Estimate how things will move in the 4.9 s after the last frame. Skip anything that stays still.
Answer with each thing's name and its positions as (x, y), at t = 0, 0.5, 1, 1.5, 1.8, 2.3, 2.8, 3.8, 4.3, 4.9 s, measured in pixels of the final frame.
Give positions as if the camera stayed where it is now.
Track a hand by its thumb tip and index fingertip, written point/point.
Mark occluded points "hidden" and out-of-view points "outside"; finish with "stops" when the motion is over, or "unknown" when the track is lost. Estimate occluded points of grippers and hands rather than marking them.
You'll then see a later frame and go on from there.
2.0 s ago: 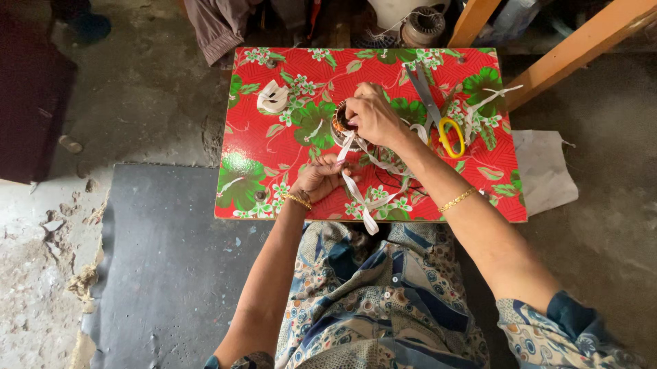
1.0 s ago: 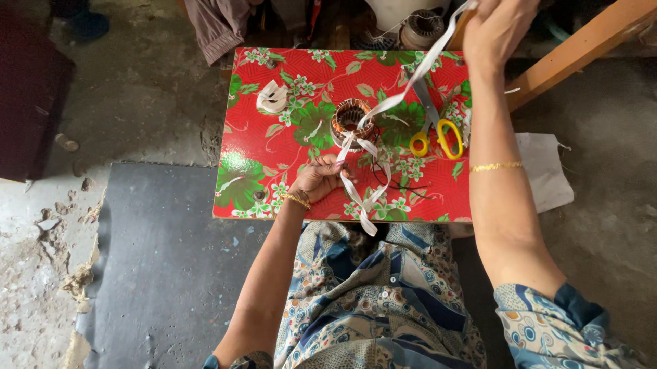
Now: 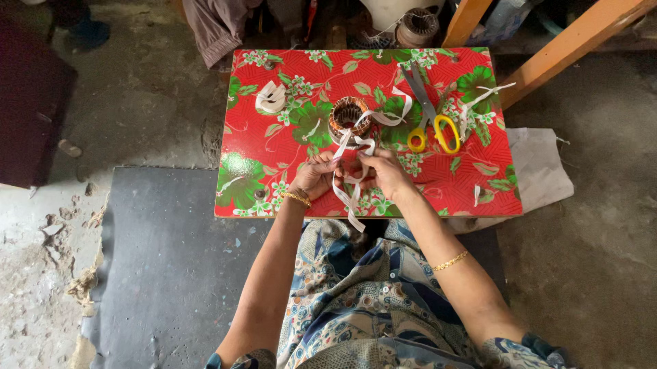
white cloth tape strip: (359, 144) (358, 130) (348, 140) (355, 126) (349, 142) (355, 127) (349, 141) (354, 135) (352, 135) (348, 141)
left hand: (335, 160)/(337, 163) (335, 163)/(336, 165) (335, 164)/(336, 167) (336, 169)/(341, 165) (337, 168)/(341, 166) (338, 168)/(342, 164) (338, 165)/(343, 163) (333, 165)/(353, 151) (331, 158)/(345, 153) (341, 151)/(345, 150)
right hand: (362, 154)/(356, 155) (389, 125)/(394, 128) (358, 109)/(360, 111) (393, 22)/(395, 16) (359, 123)/(356, 116) (392, 26)/(396, 34) (359, 124)/(356, 120) (355, 86)/(359, 86) (358, 93)/(357, 89) (358, 121)/(342, 119)

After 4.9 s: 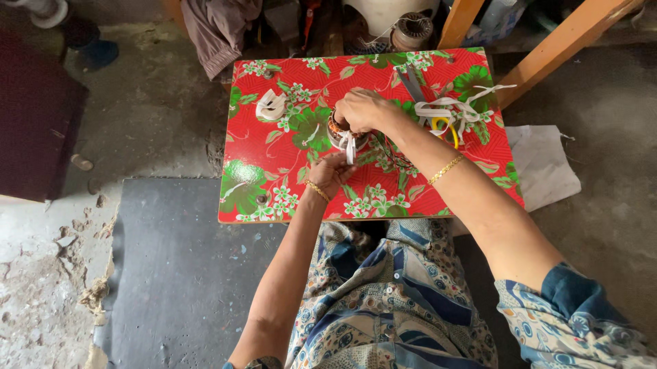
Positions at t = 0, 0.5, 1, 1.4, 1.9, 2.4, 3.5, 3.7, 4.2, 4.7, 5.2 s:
white cloth tape strip: (349, 144) (348, 145) (351, 145) (351, 144) (352, 144) (351, 144) (348, 121) (347, 121) (346, 120) (344, 113) (344, 107)
left hand: (342, 154)/(347, 153) (351, 153)/(358, 152) (353, 153)/(358, 149) (353, 153)/(358, 151) (357, 152)/(359, 151) (355, 150)/(358, 146) (350, 145)/(351, 142) (352, 145)/(353, 144) (354, 144)/(352, 145) (358, 145)/(349, 142) (349, 136)/(337, 126)
right hand: (357, 124)/(342, 122) (348, 123)/(345, 121) (353, 124)/(342, 122) (343, 120)/(350, 118) (349, 117)/(353, 111) (349, 119)/(353, 114) (347, 106)/(346, 106) (342, 112)/(345, 105) (347, 127)/(344, 112) (333, 93)/(342, 87) (332, 87)/(335, 86)

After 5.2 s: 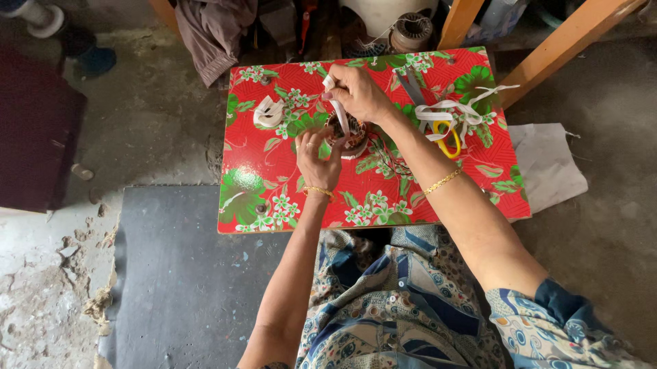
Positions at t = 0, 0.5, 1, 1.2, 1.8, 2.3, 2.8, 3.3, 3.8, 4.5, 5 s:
left hand: (345, 139)/(332, 129) (347, 128)/(345, 124) (342, 122)/(339, 125) (336, 115)/(334, 120) (335, 108)/(331, 110) (364, 155)/(335, 89) (356, 148)/(333, 122) (343, 146)/(347, 137) stops
right hand: (327, 90)/(330, 89) (333, 88)/(338, 88) (337, 95)/(340, 103) (339, 114)/(339, 104) (339, 132)/(341, 126) (337, 120)/(343, 117) (332, 113)/(343, 114) (335, 110)/(346, 111) (337, 106)/(347, 110) stops

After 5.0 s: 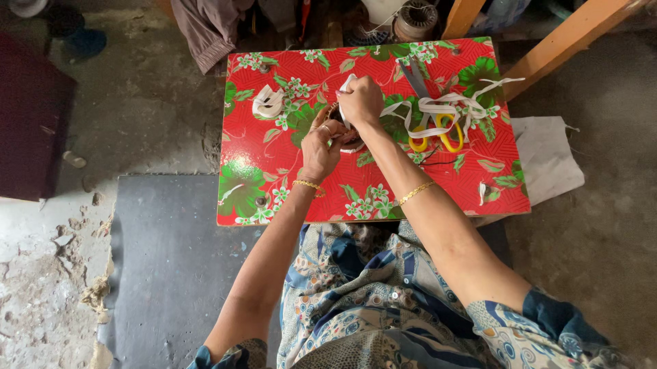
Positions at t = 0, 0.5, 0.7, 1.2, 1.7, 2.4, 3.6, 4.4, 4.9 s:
white cloth tape strip: (345, 100) (341, 107) (341, 111) (340, 113) (355, 125) (373, 177) (364, 196) (366, 197) (357, 202)
copper-wound motor stator: (346, 129) (345, 128) (349, 130) (346, 131) (347, 124) (336, 118) stops
left hand: (347, 136)/(344, 131) (343, 138)/(342, 133) (346, 139)/(337, 131) (345, 137)/(342, 130) (346, 140)/(350, 131) (335, 136)/(338, 130) (330, 132)/(330, 128) stops
right hand: (337, 93)/(348, 99) (332, 101)/(340, 105) (332, 108)/(342, 114) (338, 126)/(350, 127) (359, 147)/(361, 146) (389, 222)/(385, 208) (407, 92)/(411, 93) (403, 106)/(407, 101) (378, 113)/(378, 112)

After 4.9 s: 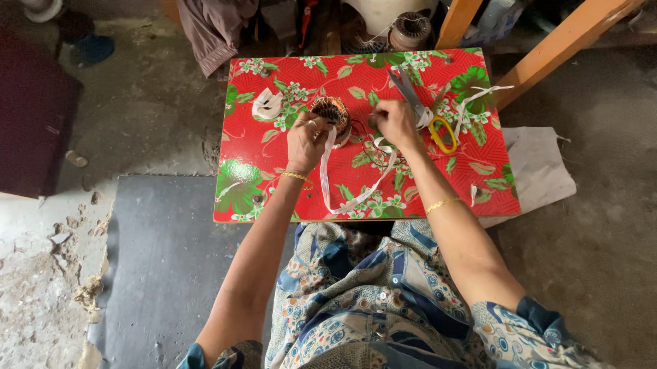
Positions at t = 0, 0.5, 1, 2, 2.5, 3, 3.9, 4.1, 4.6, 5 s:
right hand: (375, 115)/(376, 114) (357, 134)/(362, 135) (358, 144)/(359, 149) (340, 145)/(341, 147) (350, 140)/(351, 148) (352, 137)/(360, 142) (347, 137)/(348, 143) stops

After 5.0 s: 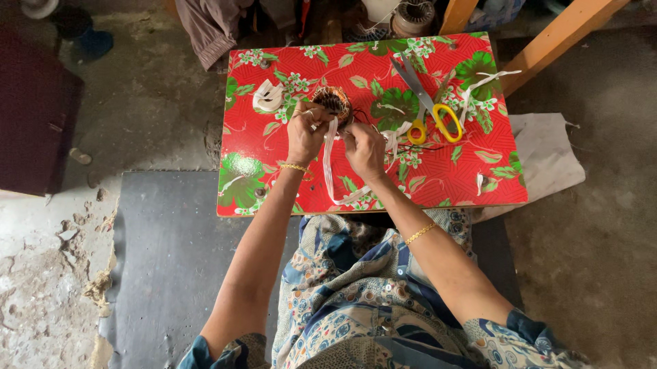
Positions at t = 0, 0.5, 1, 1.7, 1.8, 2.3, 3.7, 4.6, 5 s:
right hand: (345, 132)/(348, 133) (346, 134)/(351, 135) (345, 134)/(349, 137) (342, 134)/(345, 139) (344, 132)/(344, 137) (361, 124)/(362, 134) (348, 138)/(351, 138) stops

